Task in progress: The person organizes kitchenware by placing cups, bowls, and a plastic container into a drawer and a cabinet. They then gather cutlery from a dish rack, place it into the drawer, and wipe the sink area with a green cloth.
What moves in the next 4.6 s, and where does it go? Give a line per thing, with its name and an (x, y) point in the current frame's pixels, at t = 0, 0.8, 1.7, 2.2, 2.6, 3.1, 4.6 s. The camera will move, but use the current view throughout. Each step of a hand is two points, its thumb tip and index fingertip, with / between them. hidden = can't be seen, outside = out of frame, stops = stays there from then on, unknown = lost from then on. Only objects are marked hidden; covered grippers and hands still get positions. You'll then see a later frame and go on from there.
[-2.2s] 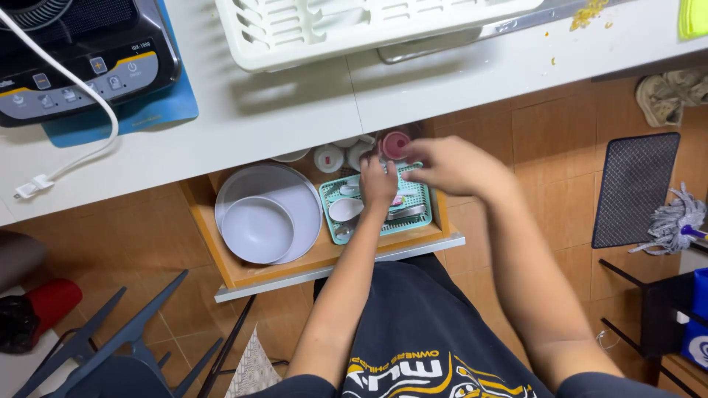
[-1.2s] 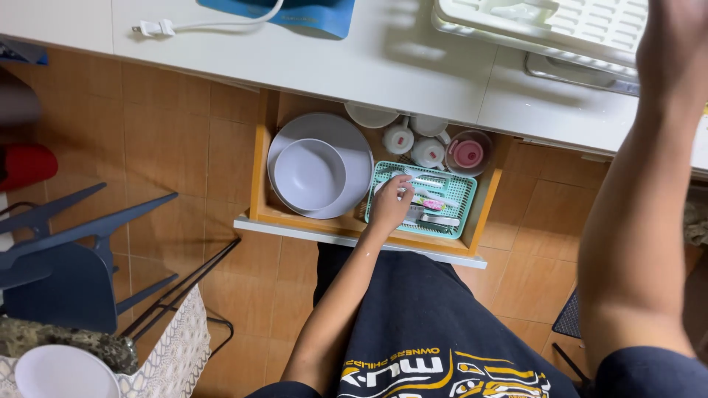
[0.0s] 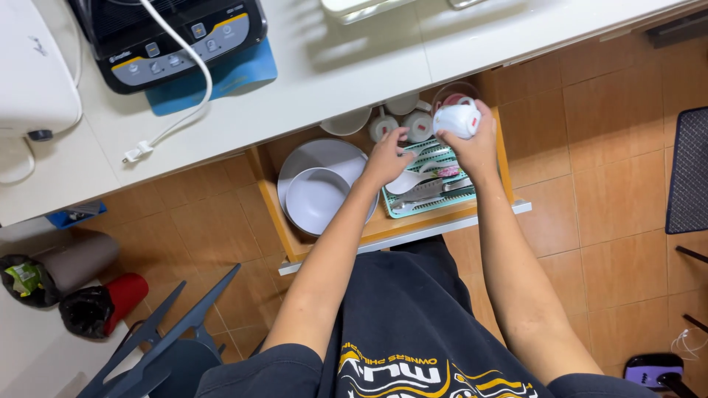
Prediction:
white ceramic cup: (456, 121) (409, 146) (451, 115) (446, 110) stops
small clear plastic bowl: (455, 97) (454, 106) (481, 189) (449, 177) (346, 153) (315, 178) (321, 209)
pink plastic cap with handle: (455, 101) (454, 106) (485, 188) (452, 174) (335, 152) (306, 177) (413, 216)
left hand: (415, 157)/(405, 127) (422, 166)/(397, 132) (442, 131)/(455, 97) (444, 144)/(437, 123) (313, 176)/(305, 161) (286, 202)/(283, 182) (400, 204)/(387, 196)
right hand: (440, 133)/(479, 101) (464, 127)/(463, 132) (495, 207)/(492, 211) (470, 186)/(470, 192) (378, 157)/(382, 159) (348, 174)/(353, 175) (426, 201)/(418, 191)

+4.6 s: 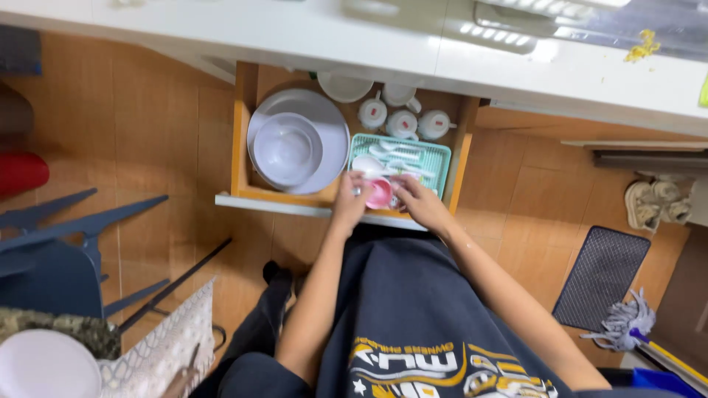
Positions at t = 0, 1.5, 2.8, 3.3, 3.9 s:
pink plastic cap with handle: (378, 193) (377, 189) (357, 194) stops
clear plastic cup: hidden hidden hidden (525, 80) (425, 152)
left hand: (368, 187)/(360, 175) (371, 197)/(363, 184) (343, 197)/(341, 189) (425, 179)/(411, 142) (424, 170)/(417, 134)

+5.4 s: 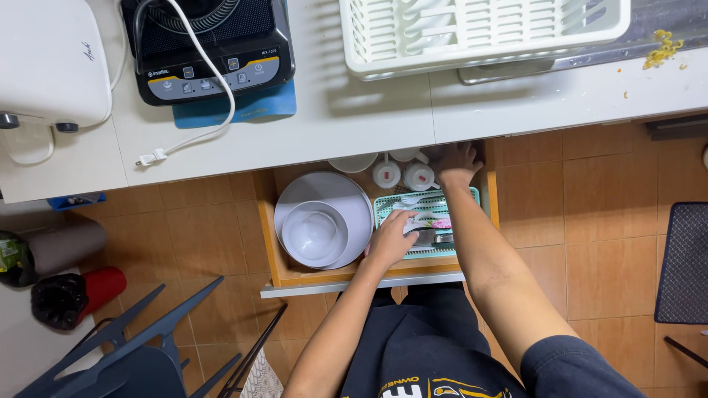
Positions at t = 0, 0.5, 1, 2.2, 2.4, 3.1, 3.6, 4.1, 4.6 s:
clear rectangular plastic lid: hidden hidden hidden (336, 198) (317, 205) (390, 200) (329, 210) hidden hidden
right hand: (430, 158)/(453, 139) (452, 225)/(462, 206) (450, 196)/(447, 181) (386, 201)/(392, 183) (356, 186)/(358, 177) (420, 216)/(428, 204) (374, 225)/(372, 207) (373, 239)/(369, 228) (459, 164)/(458, 152)

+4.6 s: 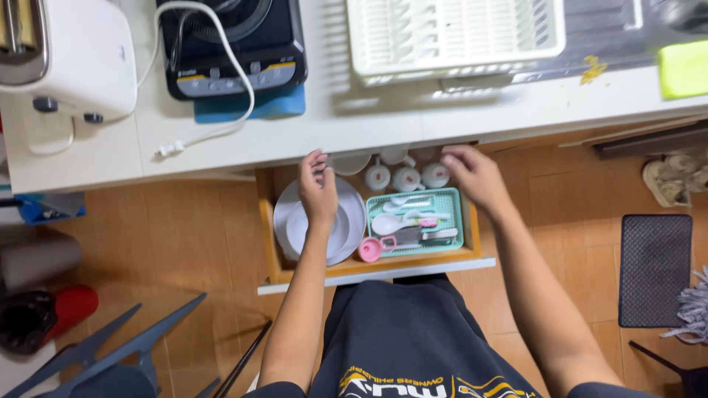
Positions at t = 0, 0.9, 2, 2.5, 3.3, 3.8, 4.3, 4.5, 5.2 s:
large translucent plastic bowl: hidden outside (534, 236) (535, 224) (518, 220) (531, 225) (549, 247) (542, 249) (515, 251)
wooden cabinet door with metal edge: hidden hidden (606, 158) (558, 131) (532, 182) (537, 191) (526, 194) (526, 194) (559, 175)
left hand: (326, 169)/(318, 151) (378, 156)/(365, 138) (507, 277)/(485, 236) (524, 276)/(492, 238) (514, 272)/(485, 235) (525, 274)/(496, 236) (538, 292)/(510, 254) (534, 296)/(506, 257) (514, 305)/(485, 262)
right hand: (447, 159)/(445, 150) outside (615, 216)/(607, 207) (565, 122)/(560, 120) (550, 197)/(531, 194) (567, 221)/(546, 225) (650, 119)/(636, 112) (603, 151)/(593, 144) (579, 206)/(586, 196)

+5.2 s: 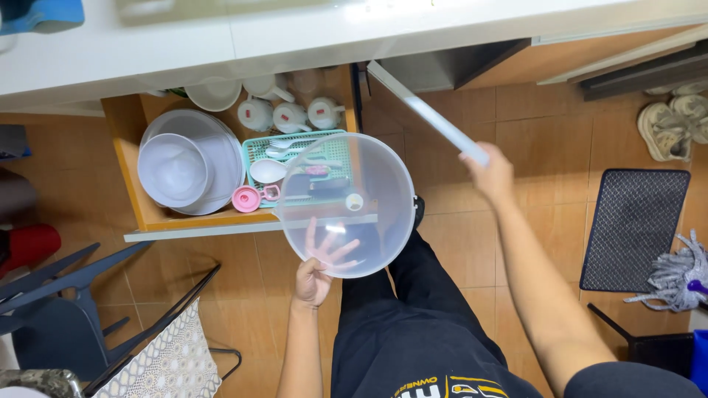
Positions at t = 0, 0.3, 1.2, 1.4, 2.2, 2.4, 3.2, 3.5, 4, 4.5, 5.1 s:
large translucent plastic bowl: (346, 205) (349, 208) (299, 227) (316, 220) (356, 210) (365, 208) (374, 211) (376, 212) (380, 214) (386, 217) (386, 218)
wooden cabinet door with metal edge: (428, 114) (448, 76) (430, 79) (435, 83) (440, 75) (439, 77) (439, 76) (439, 76) (442, 80) (439, 90) (428, 80)
wooden cabinet door with metal edge: (586, 53) (586, 53) (586, 53) (586, 53) (586, 53) (645, 43) (626, 50) (620, 58) (622, 66) (576, 62) (576, 62)
left hand: (323, 267)/(313, 216) (323, 267)/(314, 219) (285, 286)/(273, 239) (294, 279)/(286, 229) (327, 266)/(319, 212) (334, 262)/(327, 210) (342, 265)/(335, 212) (341, 264)/(335, 214) (344, 266)/(339, 213) stops
right hand: (462, 156)/(476, 144) (511, 80)/(509, 76) (458, 75)/(462, 72) (455, 76)/(460, 72) (548, 35)/(541, 37) (541, 42)/(533, 42) (549, 59)/(549, 51) (548, 69)/(573, 72) (543, 72)/(536, 60) (522, 85)/(519, 82) (494, 60)/(505, 43)

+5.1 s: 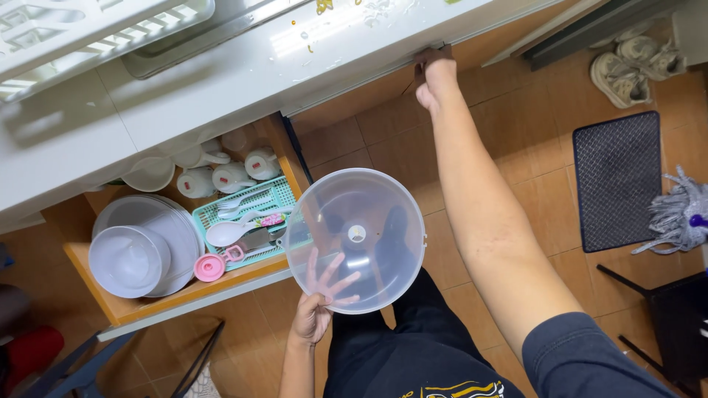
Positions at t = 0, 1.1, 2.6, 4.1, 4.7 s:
small clear plastic bowl: (126, 261) (126, 261) (126, 261) (202, 215) (215, 207)
large translucent plastic bowl: (355, 240) (212, 351) (189, 348) (185, 342) (177, 346)
light grey bowl: (126, 261) (126, 261) (126, 261) (202, 215) (215, 206)
large grey plate: (147, 244) (147, 244) (147, 244) (147, 244) (117, 234)
wooden drawer with metal edge: (190, 230) (181, 216) (151, 232) (94, 280) (94, 280)
left hand: (327, 299)/(314, 246) outside/(204, 371) outside/(177, 366) (177, 397)/(173, 356) outside/(164, 364)
right hand: (424, 55)/(431, 36) (287, 233)/(281, 231) (253, 223)/(255, 224) (225, 222)/(223, 209) (163, 240)/(161, 214)

